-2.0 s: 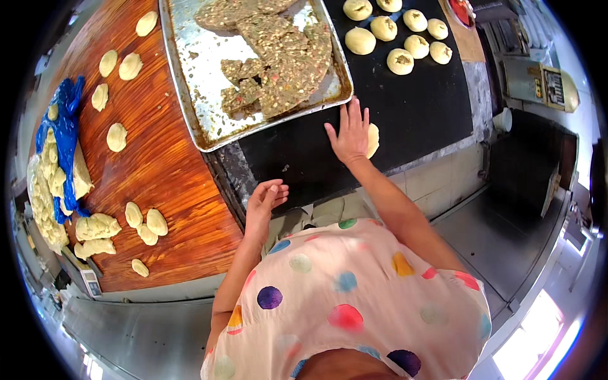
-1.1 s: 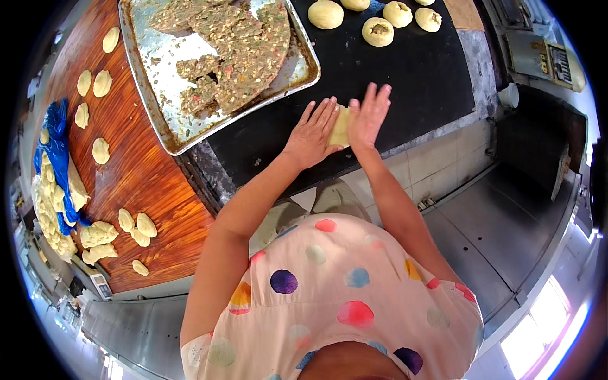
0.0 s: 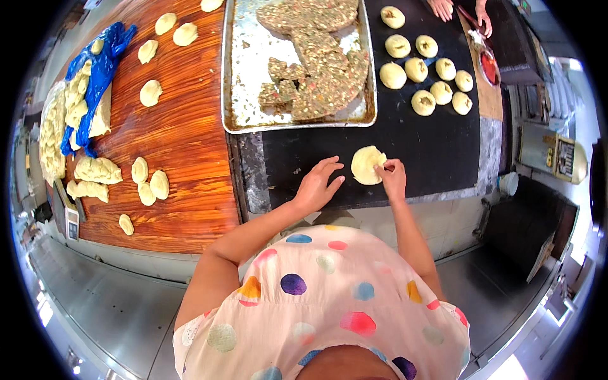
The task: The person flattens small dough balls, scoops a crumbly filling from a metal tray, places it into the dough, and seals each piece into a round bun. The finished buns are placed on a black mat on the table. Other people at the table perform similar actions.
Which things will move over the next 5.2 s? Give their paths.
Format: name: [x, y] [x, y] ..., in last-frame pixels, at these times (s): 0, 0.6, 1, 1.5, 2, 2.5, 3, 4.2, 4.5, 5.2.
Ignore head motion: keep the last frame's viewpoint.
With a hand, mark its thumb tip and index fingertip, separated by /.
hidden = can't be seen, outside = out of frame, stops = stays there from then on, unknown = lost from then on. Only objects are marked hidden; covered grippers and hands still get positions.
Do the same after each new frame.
pale dough piece: [368, 164] [266, 141] [214, 150] [238, 119] [320, 95] [385, 90] [348, 97] [322, 93] [318, 86] [314, 88]
chunk of crumbly brown filling: [283, 70] [283, 70] [277, 77] [260, 67] [319, 91] [378, 97] [345, 97] [321, 90] [319, 85] hidden
left hand: [341, 180]/[340, 166] [252, 130]/[266, 126] [193, 145]/[213, 134] [218, 108]/[236, 100] [300, 67]/[317, 68] [377, 79]/[377, 72] [342, 65]/[359, 73] [308, 56]/[328, 65] [291, 46]/[329, 58] [297, 42]/[318, 63]
right hand: [375, 166]/[386, 164] [283, 108]/[289, 94] [271, 80]/[281, 72] [246, 78]/[255, 64] [343, 94]/[348, 69] [397, 79]/[387, 70] [371, 78]/[355, 71] [340, 56]/[322, 58] [340, 58]/[321, 62] [329, 57]/[312, 62]

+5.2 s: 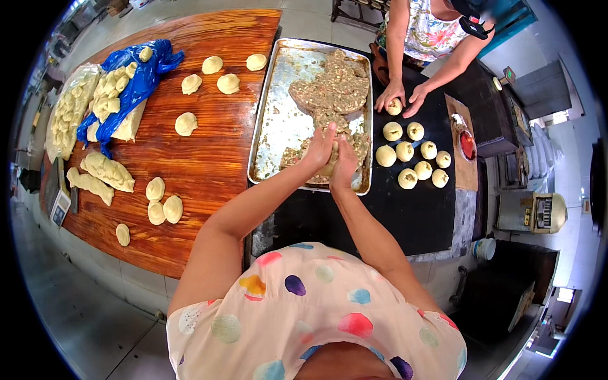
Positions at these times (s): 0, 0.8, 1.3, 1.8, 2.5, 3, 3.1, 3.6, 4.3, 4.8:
pale dough piece: [330, 160] [334, 160] [333, 151] [353, 161] [363, 186] [371, 196] [373, 194] [372, 199] [361, 191] [347, 187]
chunk of crumbly brown filling: hidden hidden hidden [350, 153] [358, 173] [368, 189] [370, 189] [375, 193] hidden hidden
left hand: [326, 122]/[334, 140] [344, 137]/[340, 149] [322, 137]/[331, 136] [332, 129]/[349, 134] [366, 171]/[367, 161] [376, 182]/[376, 167] [378, 184]/[380, 167] [377, 181]/[382, 175] [332, 128]/[364, 139] [335, 145]/[357, 149]
right hand: [346, 138]/[333, 139] [355, 140]/[338, 138] [337, 137]/[334, 132] [372, 139]/[349, 136] [340, 187]/[374, 149] [349, 194]/[371, 161] [349, 190]/[374, 163] [361, 189]/[374, 166] [356, 172]/[363, 163] [350, 165]/[356, 156]

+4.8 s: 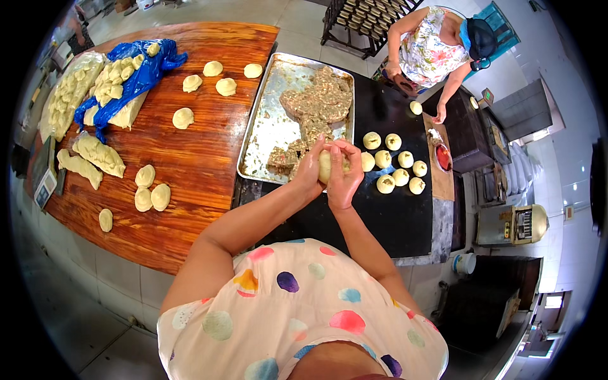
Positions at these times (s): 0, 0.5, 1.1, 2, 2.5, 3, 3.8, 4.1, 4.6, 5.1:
pale dough piece: [330, 166] [334, 173] [342, 181] [423, 207] [416, 199] stops
pale dough piece: [182, 118] [182, 118] [182, 118] [182, 118] [182, 118] [185, 123] [219, 220] [207, 222] [278, 228] [294, 221]
pale dough piece: [145, 176] [145, 176] [145, 176] [145, 176] [145, 176] [145, 176] [144, 178] [139, 182] [336, 220] [350, 226]
left hand: [319, 138]/[338, 143] [320, 134]/[347, 148] [322, 141]/[349, 162] [323, 188]/[327, 195] [206, 157]/[204, 156] [183, 119]/[177, 116] [218, 214]/[217, 216] [208, 218]/[206, 220] [281, 222]/[276, 221] [294, 218]/[289, 206]
right hand: [333, 149]/[337, 143] [342, 160]/[337, 152] [357, 168]/[345, 164] [425, 207]/[429, 205] [364, 167]/[362, 164] [241, 92]/[242, 89] [142, 177]/[152, 170] [146, 190]/[150, 179] [332, 212]/[331, 214] [346, 208]/[362, 205]

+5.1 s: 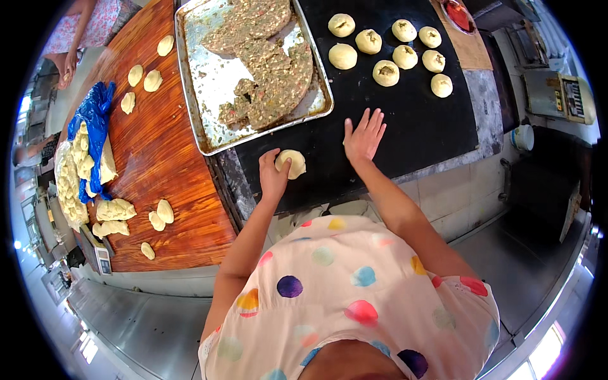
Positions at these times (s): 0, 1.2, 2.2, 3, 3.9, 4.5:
pale dough piece: [359, 144] [368, 143] [301, 154] [196, 171] [236, 112] [233, 114]
chunk of crumbly brown filling: [244, 89] [244, 89] [244, 89] [218, 105] [247, 112] [236, 107]
left hand: [289, 161]/[279, 150] [309, 169]/[302, 152] [276, 149]/[302, 147] [195, 165]/[206, 151] [238, 104]/[239, 93] [221, 90]/[248, 83]
right hand: [349, 121]/[369, 108] [336, 128]/[350, 107] [311, 169]/[315, 158] [220, 115]/[220, 100] [254, 89]/[250, 81] [238, 87]/[233, 87]

